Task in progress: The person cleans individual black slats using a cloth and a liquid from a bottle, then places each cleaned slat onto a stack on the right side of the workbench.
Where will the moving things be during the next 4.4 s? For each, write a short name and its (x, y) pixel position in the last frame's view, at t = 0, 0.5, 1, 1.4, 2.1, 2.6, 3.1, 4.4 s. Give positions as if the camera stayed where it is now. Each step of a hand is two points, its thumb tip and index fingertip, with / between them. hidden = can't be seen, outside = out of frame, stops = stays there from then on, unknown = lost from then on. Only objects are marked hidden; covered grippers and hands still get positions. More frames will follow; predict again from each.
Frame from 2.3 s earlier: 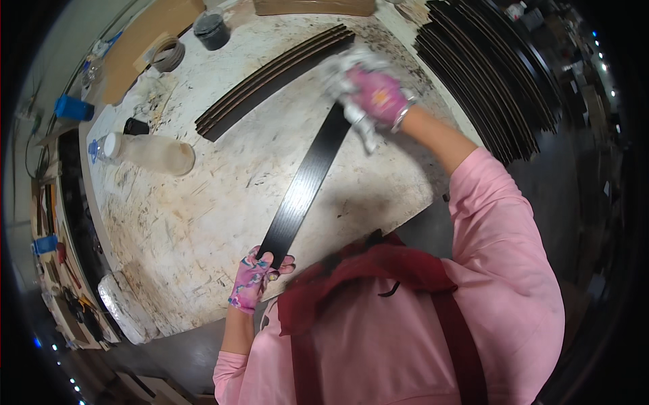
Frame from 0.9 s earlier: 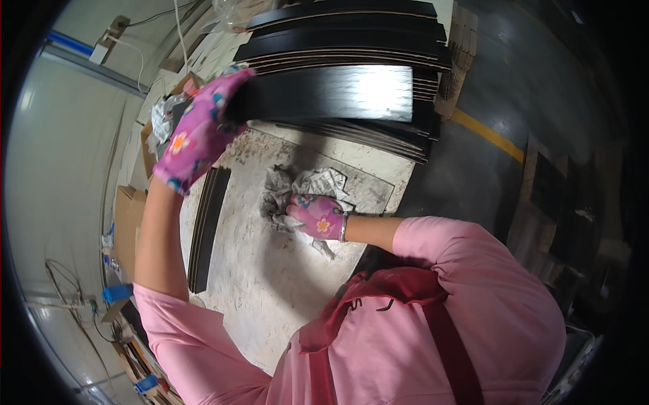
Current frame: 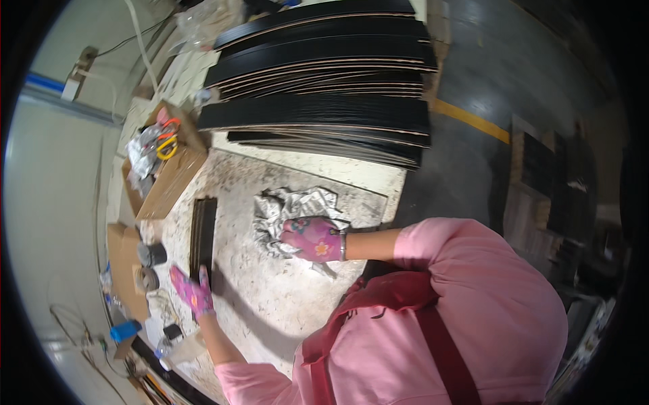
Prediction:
black wooden slat: (314, 109) (314, 109) (314, 109) (326, 104) (263, 288) (281, 303) stops
crumpled white cloth: (296, 220) (298, 215) (300, 213) (293, 218) (320, 211) (307, 209) (318, 214) (320, 274)
translucent plastic bottle with white cap: (186, 350) (186, 350) (186, 350) (186, 350) (186, 350) (186, 350) (178, 341) (254, 317)
left hand: (202, 266)/(174, 260) (202, 279)/(193, 268) (249, 188)/(240, 157) (321, 125)/(332, 78) (274, 295)/(243, 279) (234, 335)/(222, 334) (193, 328)/(181, 332) (250, 311)/(238, 285)
right hand: (300, 253)/(284, 236) (296, 248)/(283, 230) (294, 244)/(284, 227) (292, 250)/(279, 232) (318, 223)/(315, 209) (316, 227)/(310, 207) (330, 209)/(323, 204) (339, 251)/(320, 255)

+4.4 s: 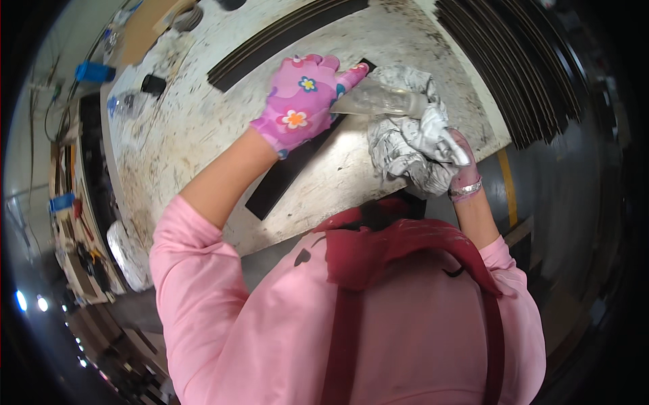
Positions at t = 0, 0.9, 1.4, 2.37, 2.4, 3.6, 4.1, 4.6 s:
black wooden slat: (304, 145) (304, 145) (323, 135) (321, 134) (321, 132) (306, 94) (521, 40) (519, 51)
crumpled white cloth: (414, 137) (451, 83) (419, 64) (383, 70) (391, 63) (427, 88) stops
translucent plastic bottle with white cap: (371, 99) (160, 114) stops
left hand: (322, 104)/(358, 64) (182, 127)/(162, 123) (320, 151)/(314, 118) (318, 151)/(317, 123) (318, 151)/(317, 124) (305, 126)/(289, 98) (507, 24)/(537, 25) (453, 6)/outside
right hand: (455, 133)/(435, 121) (466, 74)/(462, 65) (409, 61)/(407, 49) (372, 82)/(372, 74) (378, 77)/(378, 69) (412, 95)/(414, 78) (399, 99)/(407, 80) (405, 100)/(407, 85)

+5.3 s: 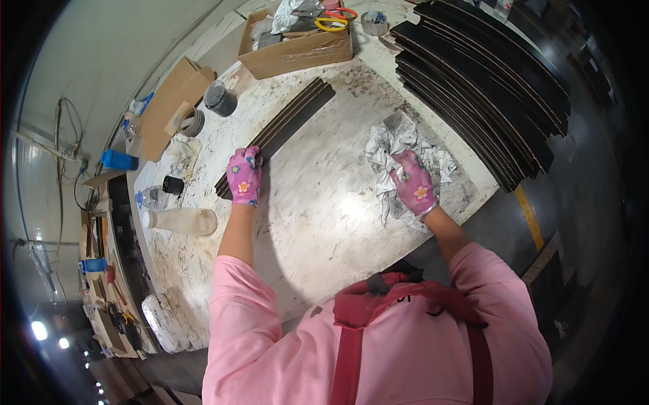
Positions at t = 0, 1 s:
black wooden slat: (278, 138) (315, 211)
crumpled white cloth: (404, 162) (432, 164)
left hand: (260, 164)/(256, 149) (291, 260)/(264, 232)
right hand: (393, 172)/(393, 158) (422, 145)/(431, 131)

